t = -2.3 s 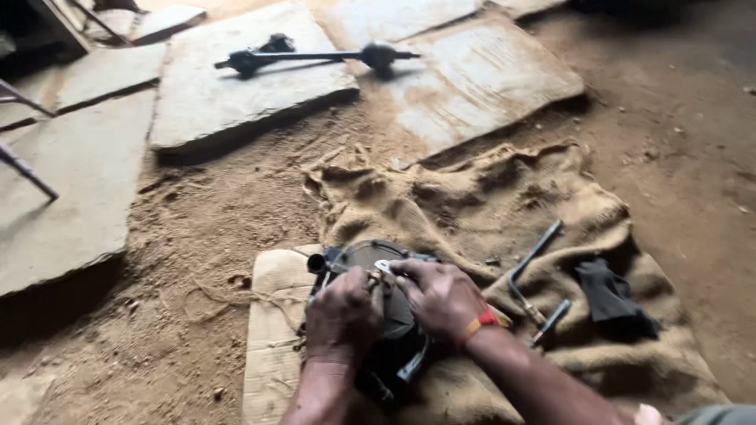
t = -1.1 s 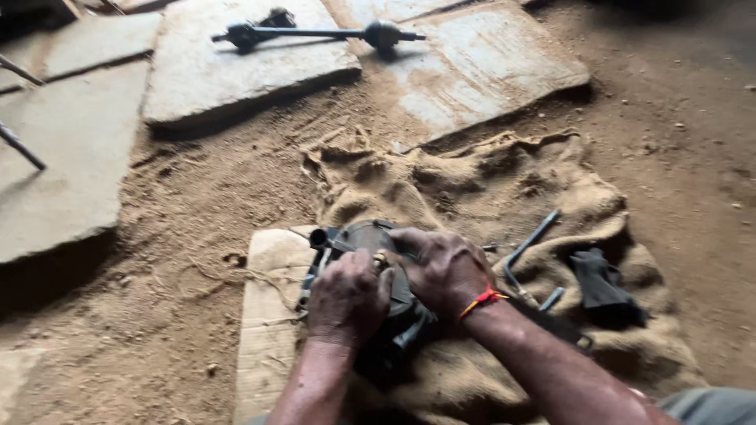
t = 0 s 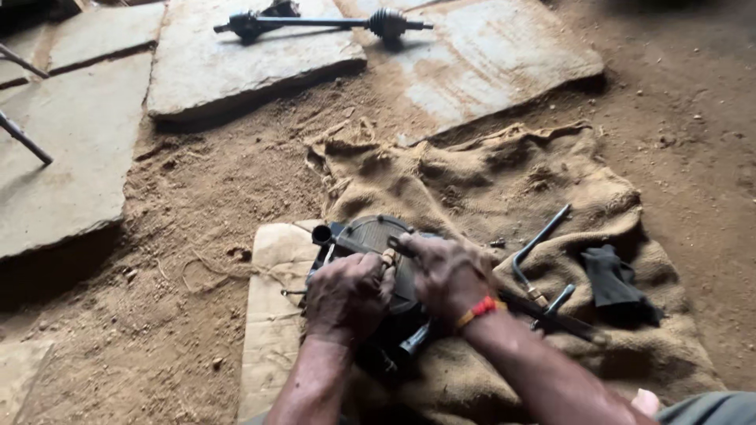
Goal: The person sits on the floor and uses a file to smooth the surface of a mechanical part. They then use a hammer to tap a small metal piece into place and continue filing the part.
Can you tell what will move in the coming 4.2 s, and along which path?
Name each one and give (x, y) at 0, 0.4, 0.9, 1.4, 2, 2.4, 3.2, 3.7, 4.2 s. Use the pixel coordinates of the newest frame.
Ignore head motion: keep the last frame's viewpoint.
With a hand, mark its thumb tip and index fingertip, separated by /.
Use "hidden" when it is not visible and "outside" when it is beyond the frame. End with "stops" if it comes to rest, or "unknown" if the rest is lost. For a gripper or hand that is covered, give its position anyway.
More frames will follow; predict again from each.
flat metal file blade: (496, 290) (502, 295) (491, 304) (478, 298) (482, 305) (474, 310) (477, 308) (486, 294) (486, 300)
bent metal pipe with brass fitting: (371, 276) (367, 277) (366, 282) (363, 271) (365, 270) (361, 277) (359, 272) (356, 267) (365, 272)
left hand: (392, 273)/(375, 277) (389, 274)/(372, 276) (388, 268)/(371, 275) (389, 268)/(371, 267) (381, 261)/(370, 267) (379, 259)/(367, 267) (380, 258)/(366, 264) (377, 255)/(364, 268) (381, 268)/(372, 261)
right hand: (410, 253)/(401, 238) (411, 257)/(405, 238) (406, 267)/(399, 244) (401, 261)/(397, 235) (403, 260)/(391, 232) (396, 263)/(393, 237) (404, 265)/(402, 240) stops

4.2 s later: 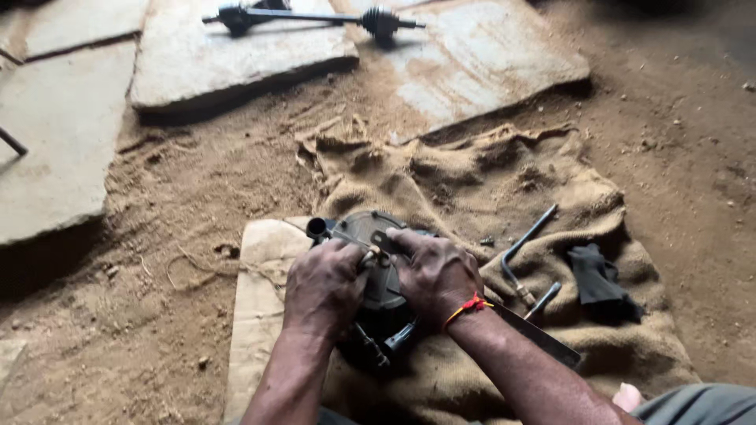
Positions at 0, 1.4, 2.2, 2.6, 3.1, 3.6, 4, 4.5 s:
flat metal file blade: (475, 299) (450, 315) (458, 328) (454, 315) (463, 329) (450, 336) (441, 348) (453, 335)
bent metal pipe with brass fitting: (354, 272) (339, 297) (335, 296) (333, 292) (338, 294) (343, 298) (338, 309) (341, 294)
left hand: (370, 267)/(362, 261) (260, 223)/(287, 223) (252, 220)/(277, 216) (254, 223)/(279, 224) (251, 234)/(276, 230) (253, 254)/(275, 250) (255, 254)/(279, 254) (290, 221)/(306, 211)
right hand: (394, 261)/(388, 237) (407, 274)/(402, 256) (373, 279)/(370, 274) (361, 282)/(367, 275) (375, 285)/(383, 280) (375, 294)/(383, 286) (368, 302)/(372, 293) (400, 294)/(403, 276)

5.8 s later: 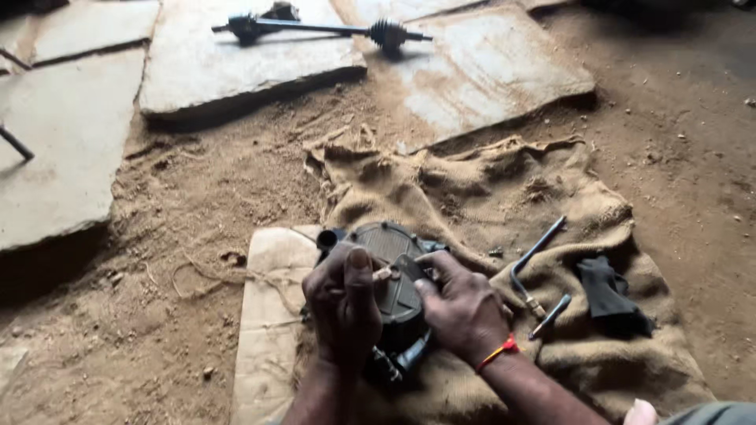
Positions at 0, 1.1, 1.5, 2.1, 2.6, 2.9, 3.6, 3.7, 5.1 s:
flat metal file blade: (467, 328) (481, 309) (483, 324) (495, 305) (495, 315) (490, 327) (528, 320) (541, 327) (470, 308)
bent metal pipe with brass fitting: (364, 281) (367, 265) (369, 292) (377, 303) (374, 306) (382, 292) (378, 278) (385, 275) (370, 300)
left hand: (355, 241)/(370, 261) (360, 233)/(367, 253) (440, 318)/(424, 315) (471, 358)/(435, 355) (480, 373)/(438, 359) (399, 273)/(402, 296) (378, 251)/(383, 269) (393, 258)/(392, 274) (290, 234)/(326, 244)
right hand: (423, 274)/(420, 253) (394, 272)/(386, 252) (399, 277)/(396, 249) (406, 278)/(395, 258) (440, 269)/(437, 242) (451, 268)/(445, 260) (527, 266)/(503, 263) (532, 272)/(511, 268) (468, 309)/(460, 276)

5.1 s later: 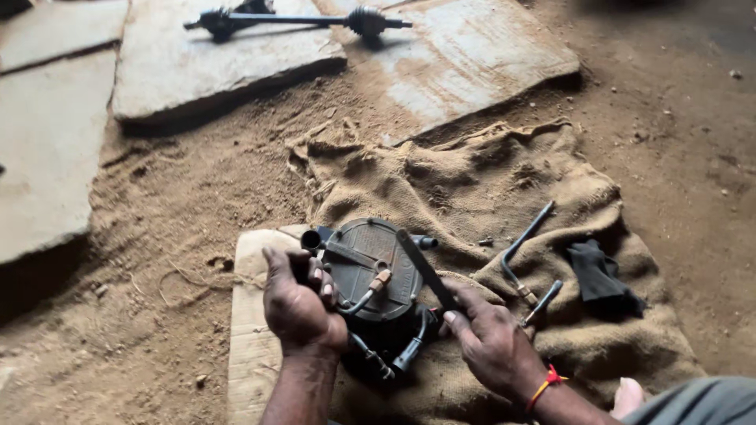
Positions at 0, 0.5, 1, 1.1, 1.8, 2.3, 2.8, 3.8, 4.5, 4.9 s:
flat metal file blade: (454, 312) (423, 304) (431, 300) (413, 310) (436, 325) (430, 313) (422, 296) (412, 295) (527, 290) (523, 307)
bent metal pipe with brass fitting: (351, 311) (342, 313) (346, 313) (344, 313) (351, 315) (348, 313) (349, 311) (342, 310) (350, 323) (404, 337)
left hand: (266, 248)/(304, 256) (264, 251)/(298, 257) (266, 252)/(301, 258) (263, 254)/(299, 257) (263, 259)/(295, 266) (263, 262)/(294, 263) (264, 261)/(293, 268) (256, 254)/(291, 262) (265, 256)/(283, 265) (355, 250)/(368, 264)
right hand: (451, 313)/(442, 280) (387, 299)/(377, 249) (403, 310)/(395, 257) (393, 319)/(380, 266) (398, 336)/(391, 277) (386, 312)/(372, 262) (398, 306)/(392, 257) (393, 300)/(392, 249) (513, 300)/(503, 288) (529, 301)/(515, 293)

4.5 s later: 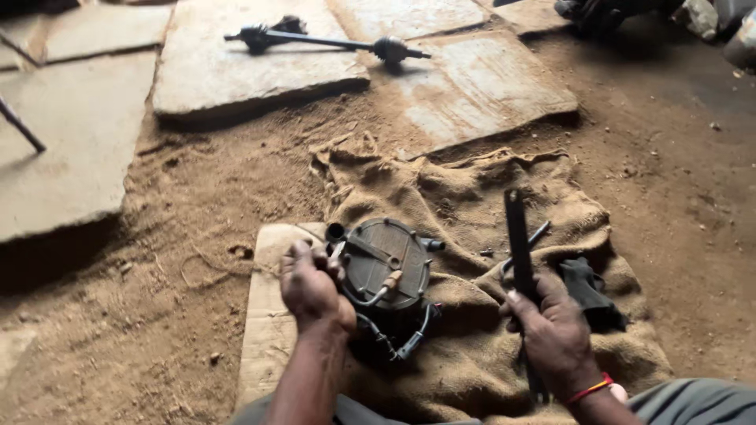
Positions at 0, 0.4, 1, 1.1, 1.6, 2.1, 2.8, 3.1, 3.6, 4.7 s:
flat metal file blade: (524, 295) (526, 311) (458, 332) (466, 338) (483, 356) (464, 355) stops
bent metal pipe with brass fitting: (366, 303) (417, 314) (501, 294) (517, 301) (558, 323) (503, 305) (481, 257) (469, 251) (478, 268) (497, 245)
dark cloth rag: (591, 294) (591, 294) (591, 294) (591, 294) (591, 294) (591, 294) (574, 293) (572, 286) (489, 275) (515, 287)
left hand: (295, 236)/(311, 245) (380, 233)/(390, 247) (460, 206)/(471, 221) (481, 204)/(490, 228) (522, 217)/(533, 251) (482, 242)/(487, 247) (481, 249)/(490, 259) (483, 247)/(485, 250) (480, 256)/(487, 265) (503, 255)/(488, 235)
right hand: (513, 295)/(505, 285) (528, 296)/(516, 290) (472, 334)/(471, 316) (478, 334)/(473, 313) (485, 302)/(474, 306) (512, 291)/(506, 288) (563, 268)/(575, 259) (582, 262)/(601, 269) (507, 274)/(514, 259) (531, 253)/(525, 236)

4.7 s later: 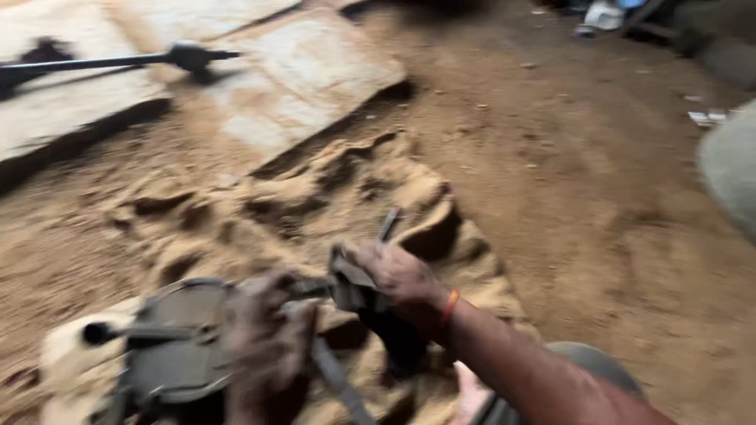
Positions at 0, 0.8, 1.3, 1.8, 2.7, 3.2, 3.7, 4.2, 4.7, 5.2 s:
flat metal file blade: (345, 392) (345, 392) (345, 392) (345, 392) (345, 392) (345, 392) (345, 392) (348, 368) (383, 309) (332, 341)
bent metal pipe with brass fitting: (305, 288) (304, 305) (273, 300) (271, 301) (305, 308) (305, 332) (301, 335) (292, 339) (274, 335) (275, 342)
dark cloth rag: (369, 301) (354, 322) (381, 245) (314, 316) (348, 291) (344, 326) (459, 245) (472, 279) stops
left hand: (309, 300)/(296, 276) (303, 306)/(299, 292) (270, 291)/(276, 289) (276, 296)/(286, 293) (298, 320)/(303, 289) (302, 334)/(319, 344) (297, 341)/(311, 349) (289, 335)/(302, 331) (260, 329)/(276, 334) (246, 334)/(269, 332)
right hand: (355, 275)/(349, 256) (340, 283)/(337, 289) (399, 223)/(378, 232) (310, 328)/(300, 309) (342, 289)/(337, 292) (335, 317)/(335, 310) (426, 262)/(432, 233) (354, 385)/(368, 346) (370, 294)/(367, 294) (332, 346)/(329, 342)

